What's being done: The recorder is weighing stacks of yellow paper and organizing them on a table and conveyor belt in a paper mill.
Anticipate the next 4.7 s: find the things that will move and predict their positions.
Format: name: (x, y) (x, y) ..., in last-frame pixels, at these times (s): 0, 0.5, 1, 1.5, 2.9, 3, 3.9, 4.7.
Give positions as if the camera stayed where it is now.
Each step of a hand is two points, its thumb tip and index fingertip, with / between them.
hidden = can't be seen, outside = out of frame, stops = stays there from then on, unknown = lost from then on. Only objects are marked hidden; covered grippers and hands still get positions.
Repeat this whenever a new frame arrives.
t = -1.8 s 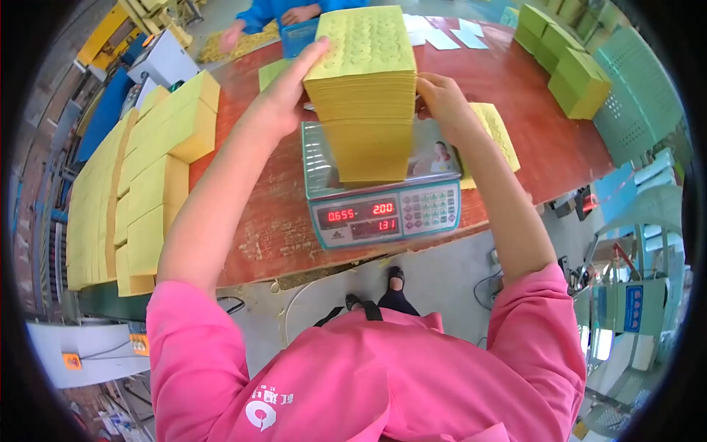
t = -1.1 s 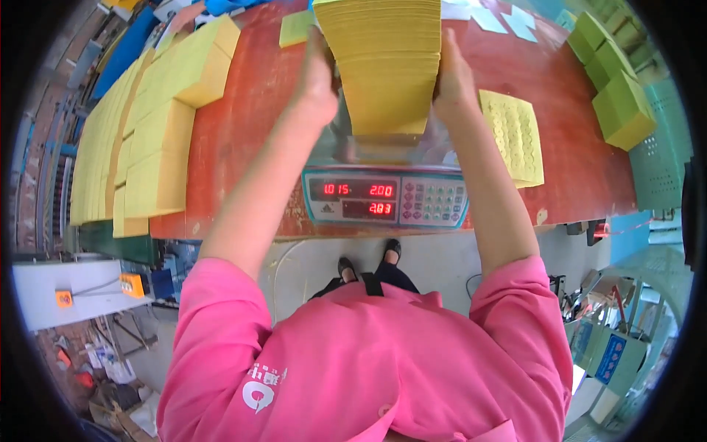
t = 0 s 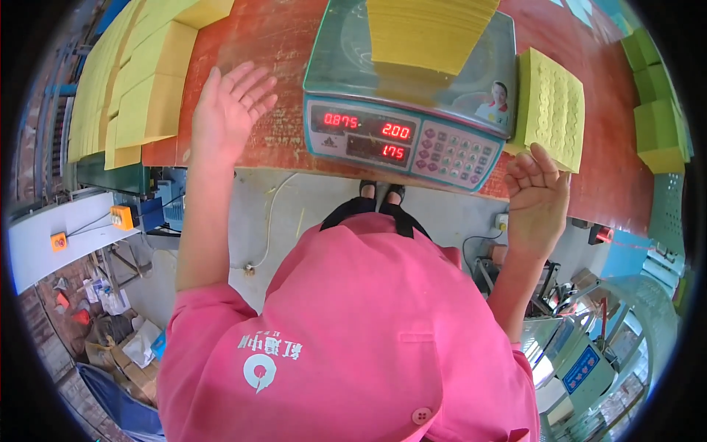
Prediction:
thin sheaf of yellow paper: outside outside outside outside outside outside outside (272, 163)
left hand: (217, 69)/(251, 65) (403, 104)/(419, 113) (525, 149)/(547, 112) (410, 137)/(404, 106) outside outside outside (249, 188)/(253, 176)
right hand: (568, 176)/(536, 148) (556, 216)/(533, 192) (576, 231)/(560, 216) (473, 200)/(452, 195) (273, 173)/(269, 156) (272, 173)/(268, 156) (271, 173)/(268, 155) (288, 186)/(287, 180)

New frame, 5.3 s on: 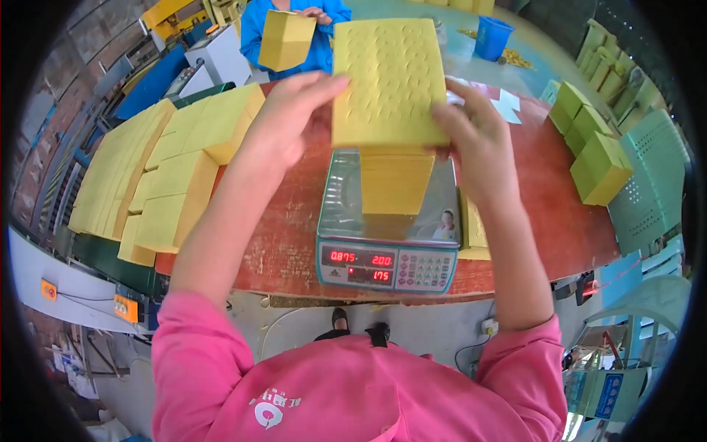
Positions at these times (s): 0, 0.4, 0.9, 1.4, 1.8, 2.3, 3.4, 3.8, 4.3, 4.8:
tall stack of yellow paper: (395, 177) (395, 177) (395, 177) (395, 177) (395, 177) (395, 177) (369, 168) (363, 178) (553, 159) (577, 165)
left hand: (343, 79)/(348, 88) (367, 72)/(365, 83) (363, 82)/(356, 93) (361, 82)/(356, 99) (276, 140)/(284, 148) (237, 208)/(247, 212) (352, 121)/(362, 139) (285, 115)/(304, 122) (555, 137)/(549, 148) (584, 142)/(572, 152)
right hand: (439, 105)/(433, 91) (433, 91)/(430, 94) (432, 97)/(436, 86) (435, 102)/(437, 90) (482, 158)/(474, 150) (466, 188)/(457, 181) (422, 265)/(414, 252) (412, 251)/(395, 240) (567, 197)/(553, 191) (579, 205)/(579, 204)

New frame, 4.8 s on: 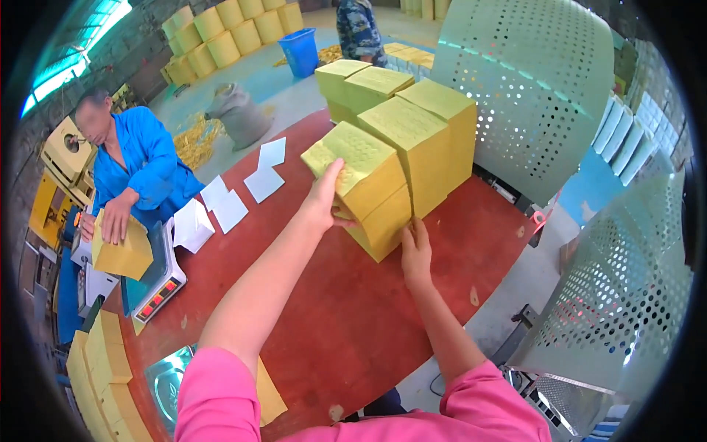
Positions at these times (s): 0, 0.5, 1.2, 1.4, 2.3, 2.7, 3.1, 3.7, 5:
block of yellow paper: (133, 433) (133, 433) (133, 433) (135, 435) outside (149, 419) (158, 402) (171, 412) (171, 412)
block of yellow paper: (116, 403) (116, 403) (116, 403) (116, 403) (116, 403) (116, 403) (116, 403) (119, 402) outside
left hand: (339, 158)/(346, 175) (284, 263)/(276, 226) (127, 426)/(121, 423) (132, 421)/(123, 416) outside (150, 421)/(152, 403) (193, 437)/(208, 436) (123, 394)/(112, 392) outside
right hand: (406, 231)/(413, 219) (417, 243)/(412, 232) outside outside outside outside/(139, 429) (178, 423)/(153, 405) outside outside

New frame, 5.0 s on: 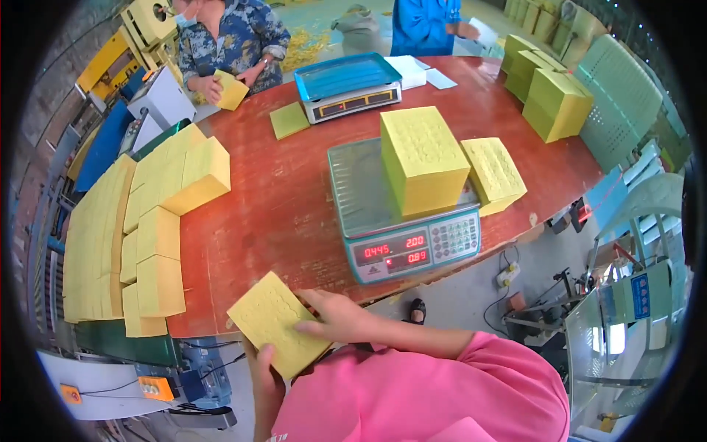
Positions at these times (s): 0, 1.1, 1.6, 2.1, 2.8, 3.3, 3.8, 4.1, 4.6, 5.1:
block of yellow paper: (423, 161) (423, 161) (423, 161) (407, 177) (407, 167) stops
block of yellow paper: (279, 325) (417, 114) (420, 116) (400, 112) (398, 100) stops
left hand: (260, 349)/(258, 327) (393, 84)/(381, 95) (389, 90)/(380, 100) (372, 121)/(376, 118) (277, 267)/(286, 262) (290, 248)/(299, 243) (334, 195)/(343, 191) (465, 208)/(471, 203) (490, 214)/(491, 183) (489, 205)/(490, 177)
right hand: (299, 327)/(297, 293) (437, 105)/(422, 114) (438, 111)/(425, 121) (430, 99)/(408, 107) (501, 230)/(484, 227) (495, 232)/(483, 227) (488, 237)/(477, 232) (488, 241)/(477, 237) (514, 234)/(504, 231) (521, 221)/(513, 221)

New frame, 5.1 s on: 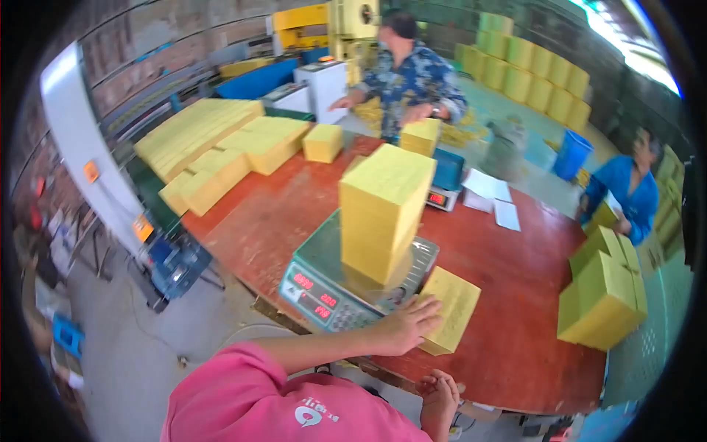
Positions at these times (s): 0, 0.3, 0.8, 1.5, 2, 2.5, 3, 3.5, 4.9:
left hand: (420, 339)/(439, 316) (416, 338)/(433, 315) (421, 341)/(435, 315) (426, 346)/(437, 321) (427, 343)/(434, 326) (426, 342)/(432, 328) (416, 342)/(423, 325) (306, 307)/(311, 294) (242, 257)/(241, 246)

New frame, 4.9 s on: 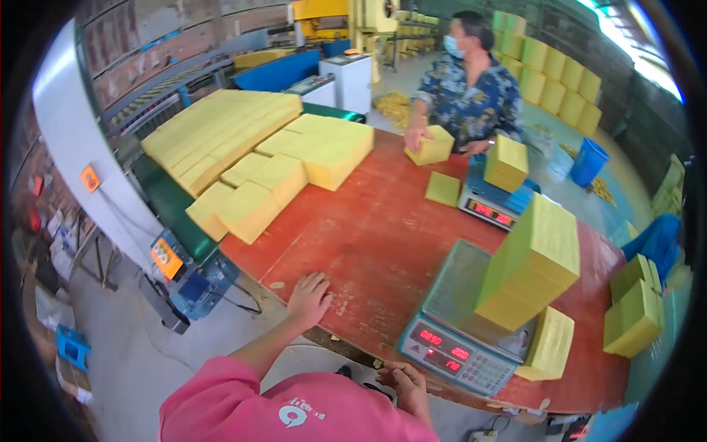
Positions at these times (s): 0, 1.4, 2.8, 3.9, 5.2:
left hand: (330, 296)/(328, 282) (314, 282)/(312, 272) (321, 284)/(318, 274) (378, 235)/(380, 230) (434, 187)/(433, 188)
right hand: (398, 370)/(389, 365) (539, 389)/(546, 384) (552, 383)/(561, 375) (351, 330)/(354, 317) (344, 334)/(352, 323)

